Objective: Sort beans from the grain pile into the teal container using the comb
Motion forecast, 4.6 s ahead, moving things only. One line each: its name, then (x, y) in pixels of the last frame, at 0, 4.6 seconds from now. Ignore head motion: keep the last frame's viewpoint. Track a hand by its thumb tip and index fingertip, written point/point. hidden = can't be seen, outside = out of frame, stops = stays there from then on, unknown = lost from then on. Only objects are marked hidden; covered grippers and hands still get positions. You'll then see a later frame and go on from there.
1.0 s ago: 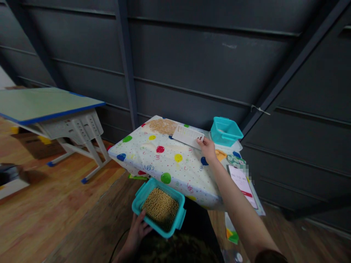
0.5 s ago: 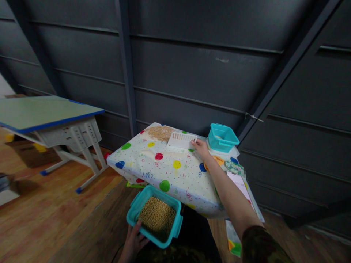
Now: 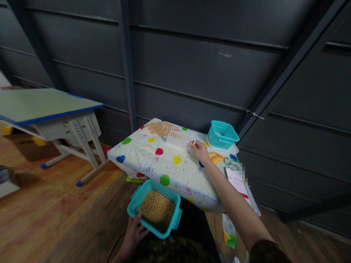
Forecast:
white slotted plastic comb: (180, 140) (162, 143)
right hand: (189, 143)/(190, 147) (170, 150)/(169, 153)

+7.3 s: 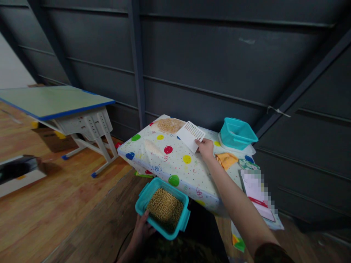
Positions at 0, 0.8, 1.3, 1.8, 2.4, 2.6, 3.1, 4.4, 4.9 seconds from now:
white slotted plastic comb: (190, 136) (205, 130) (196, 134) (191, 133) (190, 134) (189, 134) (188, 133) (186, 137) (185, 137)
right hand: (195, 140)/(194, 141) (209, 136)/(208, 138) (201, 139)/(203, 146) (200, 139)/(203, 145) (198, 139)/(203, 146) (198, 139)/(201, 145) (198, 138)/(199, 143) (196, 141)/(195, 143) (194, 141)/(193, 142)

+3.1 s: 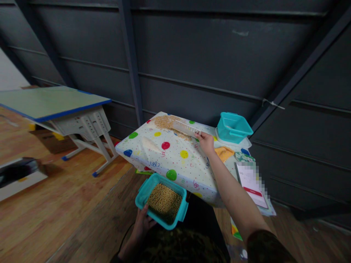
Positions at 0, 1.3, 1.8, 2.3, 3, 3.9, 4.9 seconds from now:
white slotted plastic comb: (184, 129) (183, 133) (182, 133) (180, 134) (177, 135) (182, 134) (189, 133)

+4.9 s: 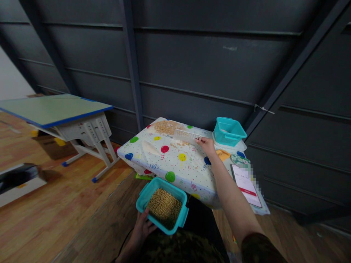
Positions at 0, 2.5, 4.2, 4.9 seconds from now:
white slotted plastic comb: (186, 137) (184, 147) (186, 145) (207, 159)
left hand: (148, 207)/(147, 203) (152, 201)/(144, 198) (150, 199)/(145, 199) (149, 197)/(143, 196)
right hand: (194, 138)/(199, 144) (191, 156)/(190, 163) (194, 144)/(198, 148) (214, 166)/(212, 171)

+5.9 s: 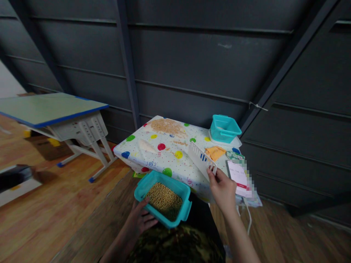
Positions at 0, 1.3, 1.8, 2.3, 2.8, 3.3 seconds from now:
white slotted plastic comb: (201, 159) (186, 153) (180, 166) (180, 151) (183, 162) (189, 137)
teal container with beans: (163, 198) (159, 192) stops
left hand: (149, 196)/(145, 197) (146, 190)/(140, 190) (145, 190)/(142, 192) (145, 189)/(141, 190) (145, 190)/(141, 191) (144, 193)/(142, 193)
right hand: (209, 169)/(207, 174) (196, 159)/(196, 168) (193, 175)/(192, 182) (190, 153)/(196, 163) (195, 168)/(200, 177) (196, 138)/(200, 146)

